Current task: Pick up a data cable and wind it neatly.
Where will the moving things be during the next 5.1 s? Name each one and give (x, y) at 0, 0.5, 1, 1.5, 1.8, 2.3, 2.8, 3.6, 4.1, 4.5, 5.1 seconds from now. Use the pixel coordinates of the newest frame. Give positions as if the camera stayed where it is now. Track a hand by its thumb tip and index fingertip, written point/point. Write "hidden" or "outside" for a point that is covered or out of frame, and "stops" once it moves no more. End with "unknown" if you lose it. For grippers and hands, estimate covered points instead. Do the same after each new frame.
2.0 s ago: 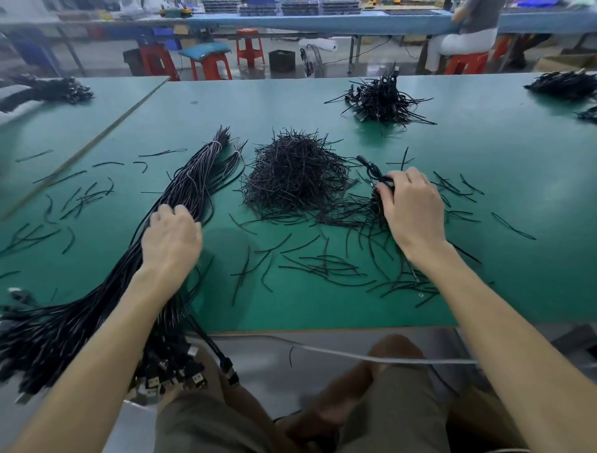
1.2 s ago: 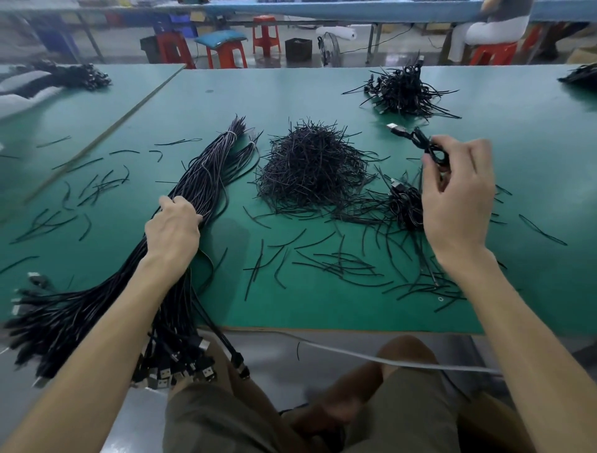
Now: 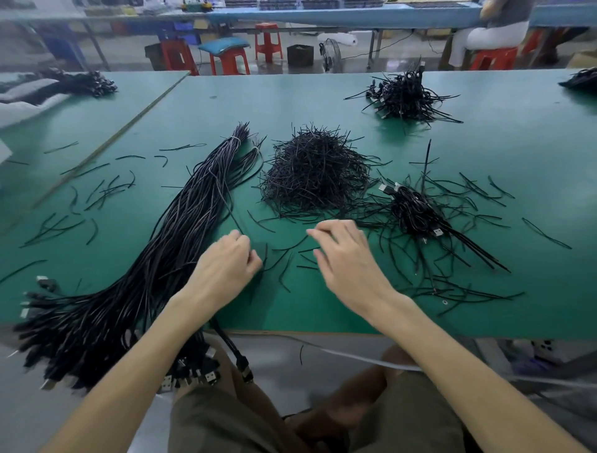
black USB data cable: (237, 226) (242, 237) (275, 242) (274, 251) (277, 224) (275, 236) (291, 258) (280, 288) (303, 239) (290, 229) (312, 243)
left hand: (253, 248)/(243, 261) (262, 262)/(253, 276) (239, 258)/(218, 281) (259, 255)/(243, 282) (248, 252)/(240, 276) (218, 208)/(240, 216) (186, 200)/(188, 220) (267, 212)/(273, 233) (300, 251)/(316, 262) (289, 219)/(322, 212) (305, 254)/(315, 279)
right hand: (320, 252)/(314, 229) (272, 272)/(250, 239) (314, 226)/(317, 230) (302, 250)/(281, 245) (322, 237)/(319, 244) (305, 261)/(312, 277) (359, 264)/(381, 277) (309, 273)/(318, 273) (322, 225)/(323, 250) (301, 236)/(302, 260) (324, 205)/(359, 240)

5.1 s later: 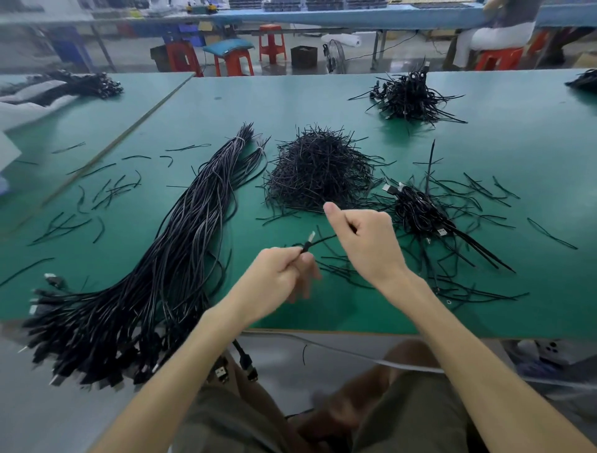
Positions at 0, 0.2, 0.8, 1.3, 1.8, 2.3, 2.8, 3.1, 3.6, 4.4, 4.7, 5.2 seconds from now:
black USB data cable: (315, 242) (302, 242) (296, 239) (296, 247) (292, 248) (299, 256) (288, 261) (297, 259) (294, 262) (301, 264) (305, 262) (312, 235)
left hand: (308, 253)/(318, 278) (301, 221)/(328, 223) (291, 234)/(289, 269) (290, 225)/(320, 223) (270, 223)/(278, 227) (295, 236)/(313, 252) (284, 244)/(299, 258) (278, 252)/(290, 262) (289, 256)/(290, 261) (309, 264)/(300, 284) (303, 254)/(289, 274) (306, 230)/(300, 252)
right hand: (327, 204)/(361, 238) (306, 214)/(323, 259) (332, 212)/(350, 246) (303, 225)/(310, 262) (284, 263)/(298, 248) (292, 265)/(289, 242) (286, 272)/(286, 251) (287, 270)/(288, 242) (318, 267)/(298, 260) (315, 279)/(302, 264) (302, 268)/(303, 256) (318, 240)/(315, 226)

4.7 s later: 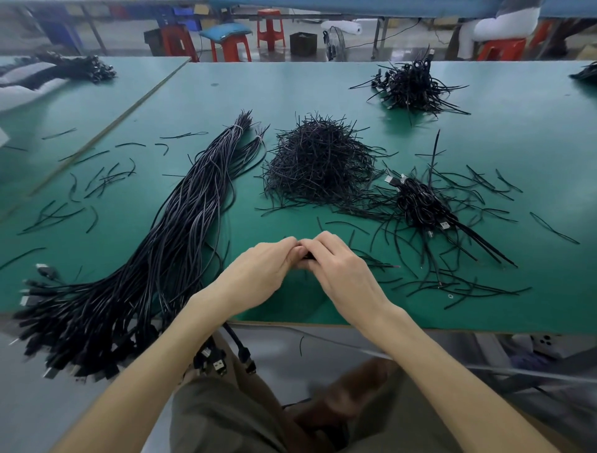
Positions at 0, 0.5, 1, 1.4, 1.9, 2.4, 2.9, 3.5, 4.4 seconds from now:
black USB data cable: (306, 253) (313, 225) (288, 191) (287, 193) (288, 193) (291, 196) (292, 196) (297, 211) (296, 216)
black twist tie: hidden hidden (327, 260) (329, 251) (319, 201) (289, 209) (293, 210) (286, 217) (287, 223)
left hand: (304, 245)/(289, 265) (306, 220)/(301, 243) (278, 194)/(284, 215) (278, 196)/(284, 217) (279, 195)/(283, 218) (281, 197)/(285, 218) (279, 196)/(284, 219) (285, 205)/(275, 225) (285, 208)/(278, 228)
right hand: (303, 260)/(303, 247) (319, 231)/(317, 217) (322, 263)/(334, 258) (327, 251)/(336, 251) (340, 193)/(337, 197) (314, 212)/(311, 215) (309, 215)/(307, 219) (283, 217)/(293, 195) (293, 228)/(295, 226)

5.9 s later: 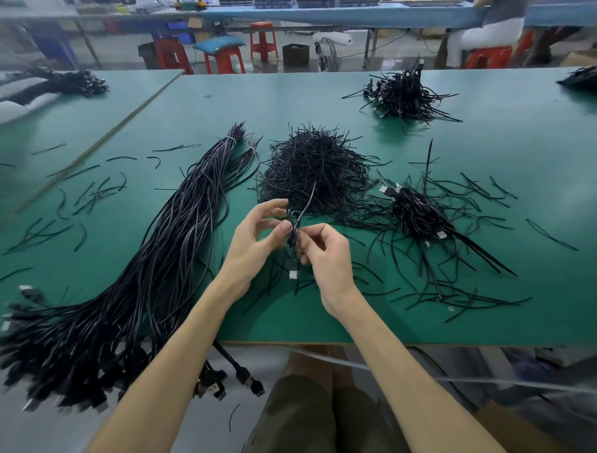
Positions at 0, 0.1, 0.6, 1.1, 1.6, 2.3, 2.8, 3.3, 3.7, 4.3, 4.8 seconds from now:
black USB data cable: (293, 235) (294, 236) (295, 240) (290, 232) (294, 221) (278, 235) (287, 239) (287, 242) (284, 241) (290, 240) (286, 242)
left hand: (291, 223)/(288, 205) (292, 225)/(292, 200) (288, 232)/(289, 217) (288, 224)/(284, 218) (290, 239)/(296, 217) (287, 216)/(282, 223) (284, 245)/(295, 229) (286, 221)/(273, 253) (289, 219)/(285, 256) (293, 231)/(293, 239) (289, 235)/(295, 239)
right hand: (298, 233)/(297, 236) (296, 234)/(295, 237) (290, 238)/(292, 241) (286, 238)/(283, 239) (301, 232)/(297, 234) (283, 241)/(286, 245) (288, 241)/(288, 243) (292, 240)/(291, 243) (294, 237)/(294, 238) (299, 232)/(300, 228) (295, 233)/(301, 227)

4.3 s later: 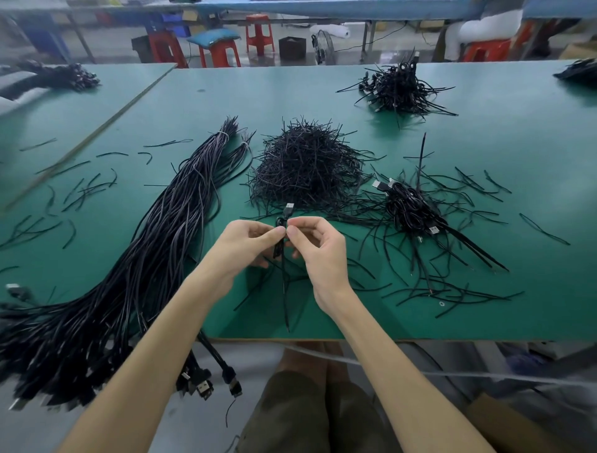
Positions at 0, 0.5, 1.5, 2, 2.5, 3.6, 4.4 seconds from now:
black USB data cable: (281, 237) (276, 239) (370, 169) (365, 207) (357, 204) (410, 192) (407, 198)
black USB data cable: hidden hidden hidden hidden (215, 206) (339, 232) (347, 247)
left hand: (283, 227)/(284, 235) (279, 231)/(286, 236) (200, 231)/(181, 223) (186, 231)/(188, 235) (222, 235)/(226, 242) (329, 244)/(337, 245) (300, 262)/(294, 289)
right hand: (289, 229)/(291, 225) (285, 230)/(291, 224) (372, 173)/(378, 173) (367, 226)/(374, 204) (353, 224)/(354, 202) (416, 193)/(432, 175) (414, 193)/(395, 203)

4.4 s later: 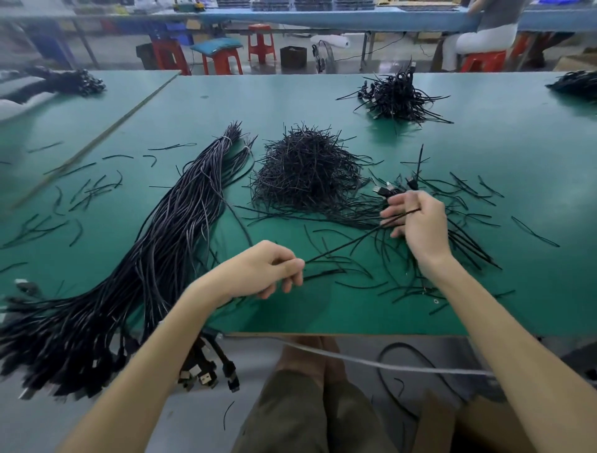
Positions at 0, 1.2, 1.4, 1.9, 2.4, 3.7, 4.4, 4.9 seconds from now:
black USB data cable: (345, 246) (272, 227) (263, 238) (304, 245) (291, 223) (292, 242) (261, 234) (289, 241)
left hand: (301, 259)/(294, 285) (228, 197)/(243, 187) (205, 196)/(224, 196) (295, 243)/(289, 273) (295, 224)/(313, 240) (290, 234)/(309, 232) (232, 201)/(237, 227) (285, 231)/(305, 250)
right hand: (409, 195)/(391, 204) (302, 259)/(296, 280) (300, 265)/(296, 285) (320, 232)/(363, 256) (309, 207)/(325, 255) (311, 193)/(327, 237) (306, 226)/(328, 267) (302, 196)/(305, 246)

